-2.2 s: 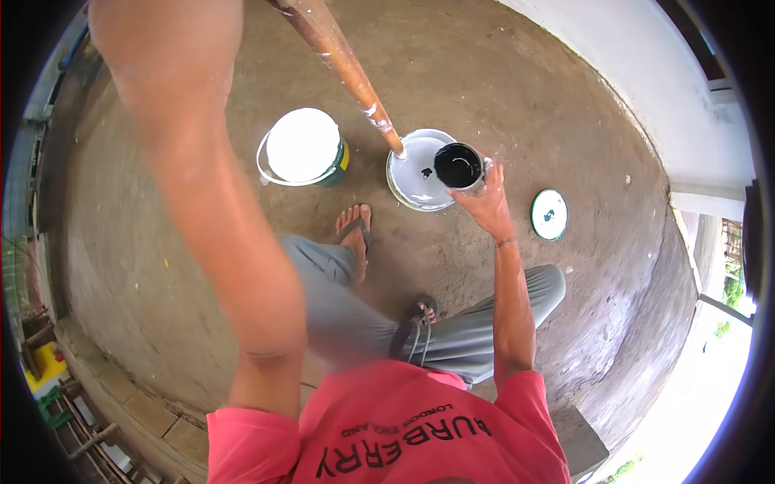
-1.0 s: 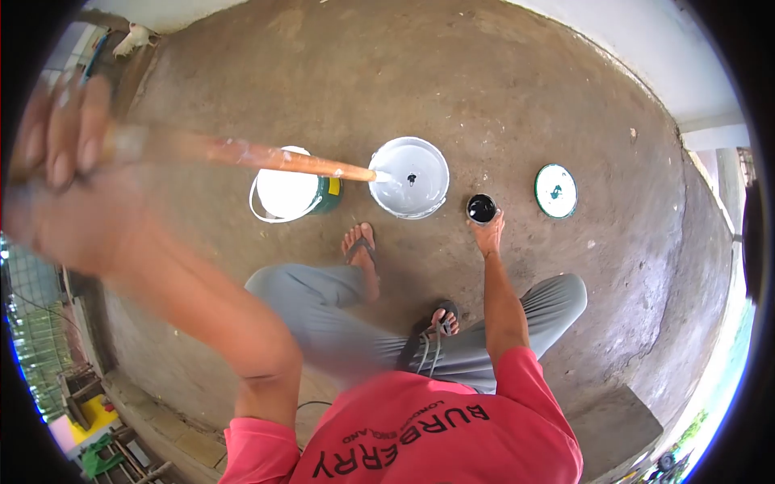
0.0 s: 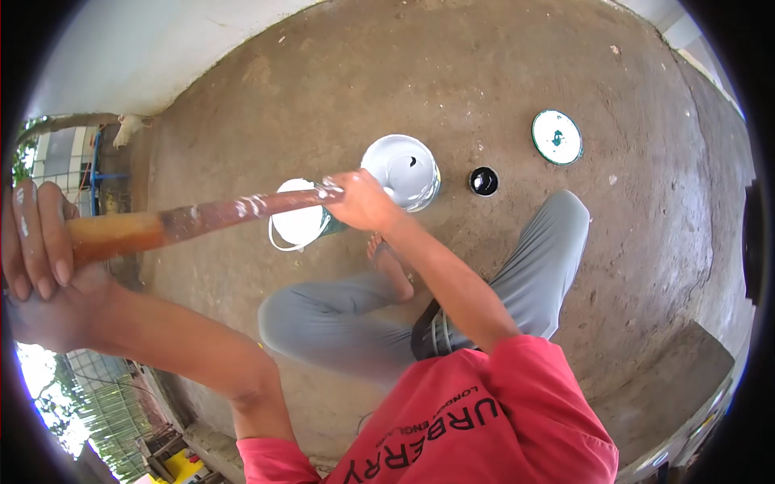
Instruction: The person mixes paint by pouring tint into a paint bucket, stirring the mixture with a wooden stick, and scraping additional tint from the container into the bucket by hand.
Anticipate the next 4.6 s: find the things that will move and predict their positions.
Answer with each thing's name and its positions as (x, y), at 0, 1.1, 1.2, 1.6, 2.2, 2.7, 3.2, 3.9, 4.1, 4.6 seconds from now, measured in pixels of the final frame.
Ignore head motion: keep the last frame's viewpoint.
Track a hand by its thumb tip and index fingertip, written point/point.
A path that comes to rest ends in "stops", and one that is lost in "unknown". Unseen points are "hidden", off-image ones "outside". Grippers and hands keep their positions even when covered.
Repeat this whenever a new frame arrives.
wooden stirring stick: (230, 213) (250, 178) (232, 211) (237, 227) (237, 234) (248, 176) (236, 224) (238, 177) (232, 219) (221, 207)
right hand: (329, 183)/(331, 180) (337, 173)/(340, 169) (329, 187)/(333, 183) (337, 195)/(335, 189) (335, 198)/(340, 195) (336, 177)/(340, 175) (339, 195)/(345, 192) (333, 177)/(340, 174) (333, 198)/(343, 193) (329, 190)/(337, 187)

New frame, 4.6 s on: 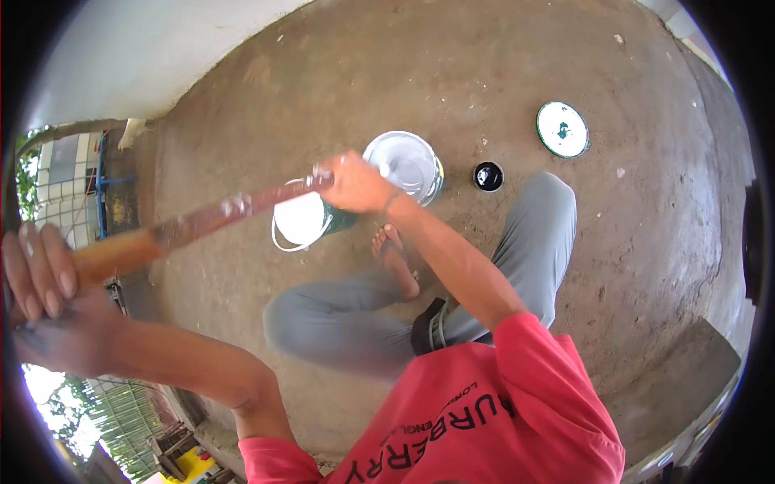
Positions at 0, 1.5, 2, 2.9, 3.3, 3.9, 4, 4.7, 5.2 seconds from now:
wooden stirring stick: (212, 217) (232, 223) (217, 250) (217, 213) (221, 251) (213, 227) (229, 232) (223, 248) (217, 195)
right hand: (326, 191)/(334, 187) (333, 190)/(340, 184) (322, 206)/(326, 198) (317, 214)/(327, 208) (323, 207)/(326, 199) (320, 195)/(326, 188) (334, 199)/(339, 191) (332, 209)/(336, 200) (321, 181)/(326, 171)

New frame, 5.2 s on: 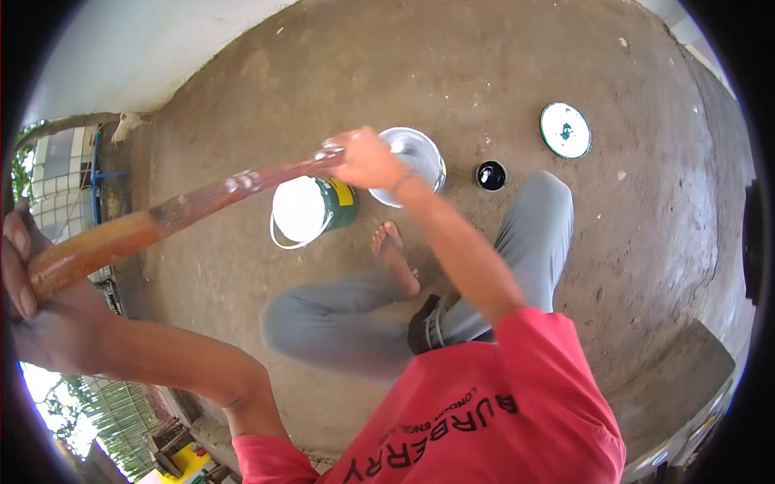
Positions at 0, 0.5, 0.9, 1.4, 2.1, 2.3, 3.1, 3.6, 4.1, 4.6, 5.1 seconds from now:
wooden stirring stick: (218, 195) (214, 243) (220, 231) (211, 225) (211, 237) (214, 203) (222, 243) (226, 179) (213, 235) (224, 172) (214, 238)
right hand: (326, 180)/(330, 169) (321, 202)/(328, 195) (338, 191)/(340, 184) (317, 193)/(324, 180) (328, 200)/(337, 195) (320, 186)/(331, 180) (339, 204)/(340, 195) (330, 173)/(331, 165) (324, 203)/(335, 197) (335, 171)/(343, 163) (319, 201)/(325, 190)

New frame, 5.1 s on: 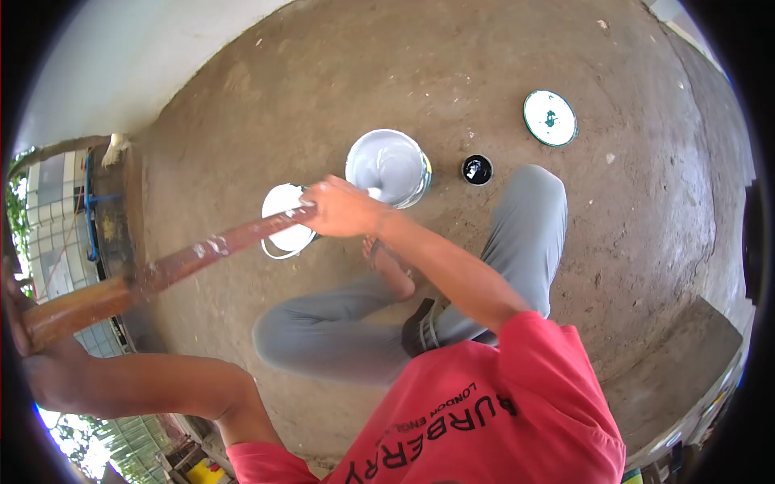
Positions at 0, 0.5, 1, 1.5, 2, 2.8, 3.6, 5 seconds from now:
wooden stirring stick: (200, 254) (210, 197) (191, 157) (221, 189) (173, 210) (186, 272) (207, 227) (260, 138)
small yellow and green can of black tint: (476, 169) (476, 169) (476, 169) (473, 169) (442, 115) (319, 188) (335, 181) (350, 171)
right hand: (302, 209)/(308, 197) (315, 178)/(322, 171) (510, 153)/(519, 148) (466, 183)/(491, 161) (447, 139)/(464, 103) (369, 174)/(335, 148) (372, 172)/(347, 144) (393, 163)/(360, 141)

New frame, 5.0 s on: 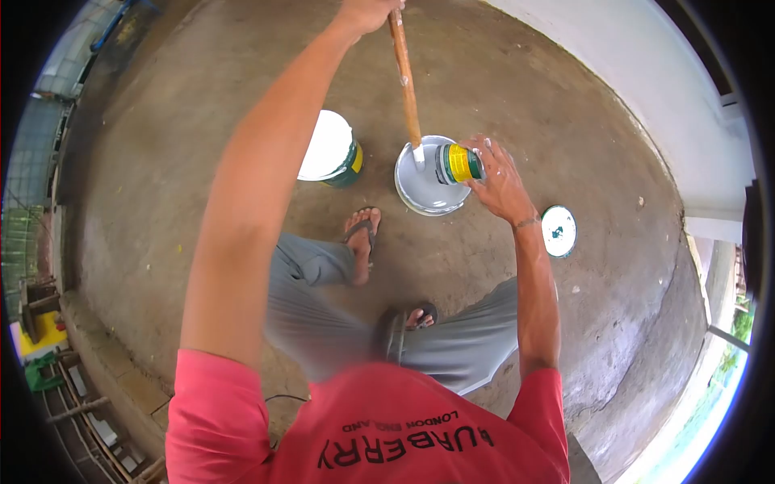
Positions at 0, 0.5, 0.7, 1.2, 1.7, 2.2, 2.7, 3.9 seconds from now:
wooden stirring stick: (404, 70) (415, 88) (415, 98) (422, 104) (418, 92) (418, 92) (418, 92) hidden
small yellow and green can of black tint: (459, 163) (461, 155) (457, 158) (463, 167) (455, 167) (452, 157) (445, 144) (434, 131)
left hand: outside (416, 10)/(415, 12) (421, 23)/(424, 26) (437, 49)/(439, 54) (409, 48)/(407, 34) (437, 180)/(468, 133) (450, 158)/(453, 122) (459, 107)/(447, 124)
right hand: (470, 181)/(466, 146) (473, 169)/(471, 135) (466, 171)/(466, 139) (465, 185)/(469, 150) (454, 186)/(470, 150) (446, 176)/(483, 127) (473, 163)/(481, 148) (413, 199)/(429, 167)

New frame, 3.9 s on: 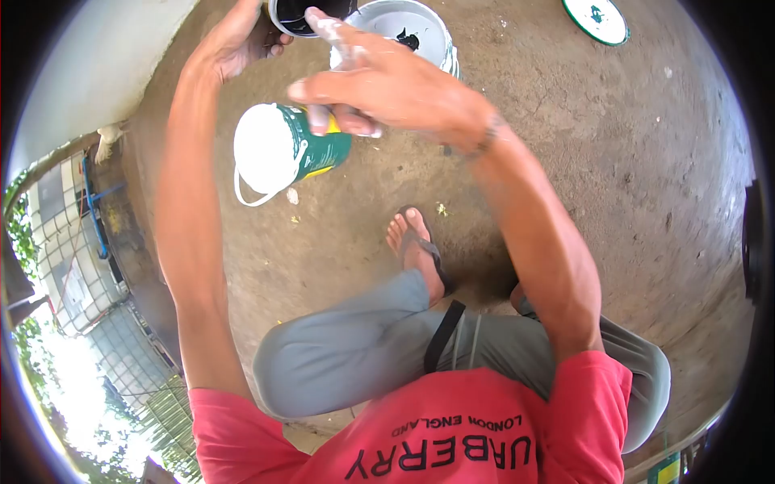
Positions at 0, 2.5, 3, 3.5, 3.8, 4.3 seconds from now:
small yellow and green can of black tint: (310, 12) hidden (349, 33) (343, 38) (337, 34) (348, 27)

